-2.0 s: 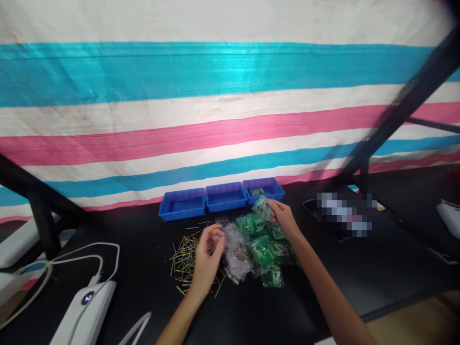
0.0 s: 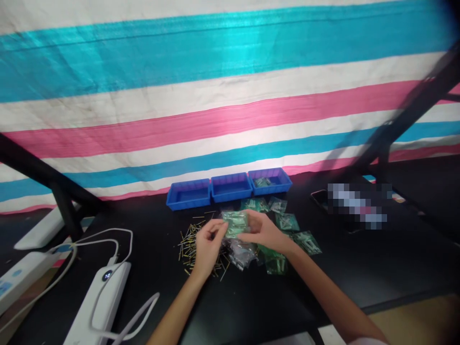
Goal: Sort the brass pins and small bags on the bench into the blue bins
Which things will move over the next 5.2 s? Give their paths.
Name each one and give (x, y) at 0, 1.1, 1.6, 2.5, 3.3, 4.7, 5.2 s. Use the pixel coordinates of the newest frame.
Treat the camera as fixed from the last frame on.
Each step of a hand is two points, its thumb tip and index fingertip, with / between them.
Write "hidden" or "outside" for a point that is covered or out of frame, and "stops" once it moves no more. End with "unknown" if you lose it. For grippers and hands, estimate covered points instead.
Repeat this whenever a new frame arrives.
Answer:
small green bag: (235, 223) (265, 188) (264, 182) (264, 182) hidden hidden hidden
small green bag: (254, 205) (254, 205) (251, 207) (240, 230) (262, 191) (264, 182) (264, 182)
left hand: (228, 226)/(228, 226) (226, 224)/(226, 220) (225, 224)/(224, 218) (231, 231)/(234, 229) (225, 224)/(226, 219) (235, 228)/(231, 218) (241, 233)/(241, 234)
right hand: (240, 237)/(233, 218) (275, 190)/(275, 199) (255, 212)/(251, 200) (241, 229)/(238, 229) (268, 195)/(271, 206) (254, 208)/(254, 207) (255, 206)/(253, 208)

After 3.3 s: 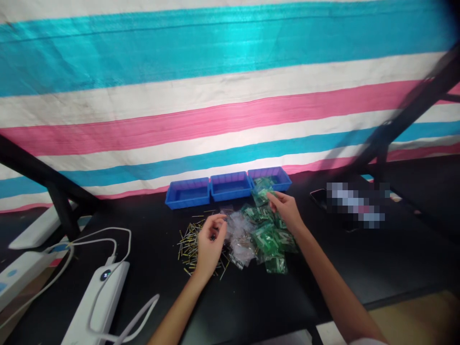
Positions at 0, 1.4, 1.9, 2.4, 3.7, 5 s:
small green bag: (262, 190) (264, 181) (264, 181) (264, 181) hidden hidden
small green bag: hidden (248, 212) (252, 213) (237, 223) (258, 197) (266, 181)
left hand: (225, 224)/(226, 218) (235, 227)/(231, 218) (241, 233)/(241, 233) (234, 229)/(234, 228) (223, 223)/(229, 227) (229, 226)/(232, 222)
right hand: (268, 195)/(271, 206) (255, 207)/(254, 206) (255, 205)/(254, 207) (242, 227)/(240, 219) (266, 195)/(268, 208) (255, 203)/(254, 203)

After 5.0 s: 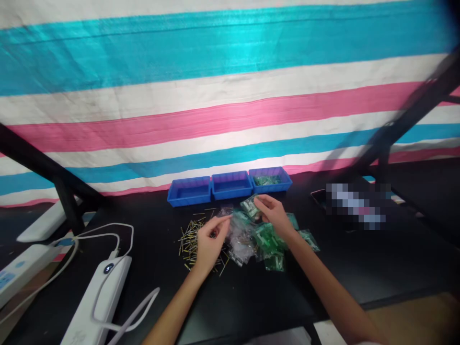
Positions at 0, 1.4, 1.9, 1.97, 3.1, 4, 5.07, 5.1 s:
small green bag: (250, 206) (252, 197) (265, 179) (265, 179) hidden hidden hidden hidden
small green bag: (241, 219) (241, 219) (241, 219) (241, 219) (255, 210) (238, 218) (235, 209) (238, 208)
right hand: (255, 201)/(254, 202) (258, 199)/(256, 202) (276, 191)/(277, 179) (273, 193)/(277, 177) (250, 221)/(251, 199) (242, 227)/(238, 218) (247, 212)/(245, 215) (250, 208)/(249, 213)

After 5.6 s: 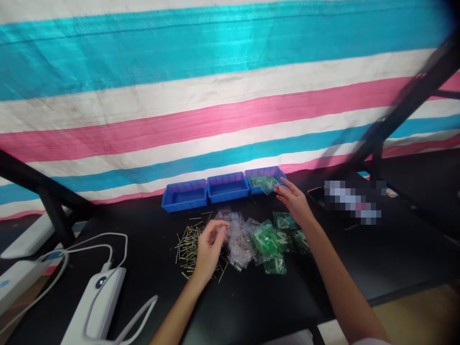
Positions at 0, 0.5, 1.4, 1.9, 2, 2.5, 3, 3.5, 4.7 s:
small green bag: (283, 220) (276, 205) (233, 231) (246, 206) (257, 199) (262, 180) hidden hidden hidden
small green bag: hidden (285, 222) (285, 222) (285, 222) (285, 222) (285, 222) (282, 214) (248, 226) (261, 191)
left hand: (225, 228)/(229, 227) (225, 227)/(229, 227) (228, 233)/(232, 228) (219, 225)/(227, 232) (220, 226)/(228, 228) (222, 227)/(229, 227) (225, 227)/(231, 228) (238, 234)/(235, 227) (219, 226)/(221, 223)
right hand: (280, 188)/(279, 181) (276, 205)/(282, 193) (243, 229)/(242, 237) (254, 204)/(250, 205) (264, 195)/(261, 200) (273, 194)/(274, 186) (277, 218)/(277, 206) (246, 224)/(243, 217) (267, 193)/(268, 201)

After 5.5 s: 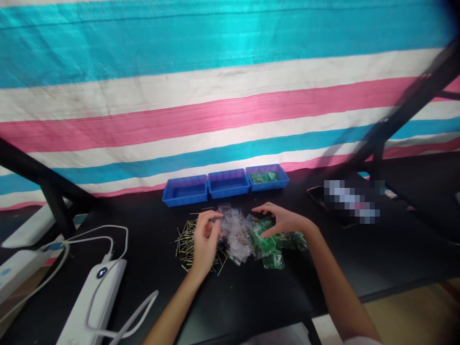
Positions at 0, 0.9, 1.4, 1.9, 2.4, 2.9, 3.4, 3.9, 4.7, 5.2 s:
small green bag: (264, 230) (258, 210) (234, 223) (238, 213) (262, 176) (262, 176) hidden hidden hidden hidden
small green bag: hidden hidden hidden hidden (257, 211) (259, 208) (245, 214) (238, 226) (270, 185) (265, 176)
left hand: (219, 221)/(222, 217) (223, 221)/(225, 219) (232, 228)/(232, 224) (225, 221)/(228, 226) (223, 222)/(229, 223) (225, 222)/(230, 224) (235, 227)/(232, 217) (233, 230)/(234, 226) (227, 222)/(231, 217) (228, 224)/(231, 218)
right hand: (267, 237)/(254, 211) (261, 208)/(264, 207) (242, 228)/(238, 223) (245, 212)/(243, 212) (264, 195)/(264, 183) (258, 211)/(261, 195) (249, 210)/(247, 203) (245, 223)/(243, 228) (272, 189)/(271, 188) (254, 212)/(255, 198)

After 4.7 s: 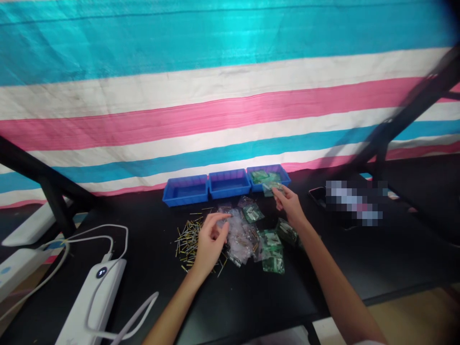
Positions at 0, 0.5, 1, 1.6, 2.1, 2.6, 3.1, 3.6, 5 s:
small green bag: (272, 186) (266, 177) hidden hidden hidden hidden hidden hidden hidden
small green bag: (251, 211) (249, 211) (250, 211) (234, 225) (238, 220) (264, 195) (265, 176) stops
small green bag: (286, 231) (286, 231) (286, 231) (286, 231) (286, 231) (286, 231) (286, 231) (286, 228) (241, 217)
left hand: (228, 223)/(231, 218) (229, 225)/(232, 219) (233, 226)/(232, 218) (229, 232)/(236, 230) (231, 226)/(229, 225) (230, 224)/(233, 228) (232, 226)/(233, 226) (232, 226)/(234, 227) (236, 229)/(231, 226)
right hand: (273, 190)/(272, 189) (255, 213)/(256, 198) (249, 218)/(247, 205) (244, 227)/(245, 232) (239, 227)/(237, 218) (270, 192)/(265, 193) (272, 202)/(271, 196) (280, 227)/(271, 205) (244, 228)/(239, 213)

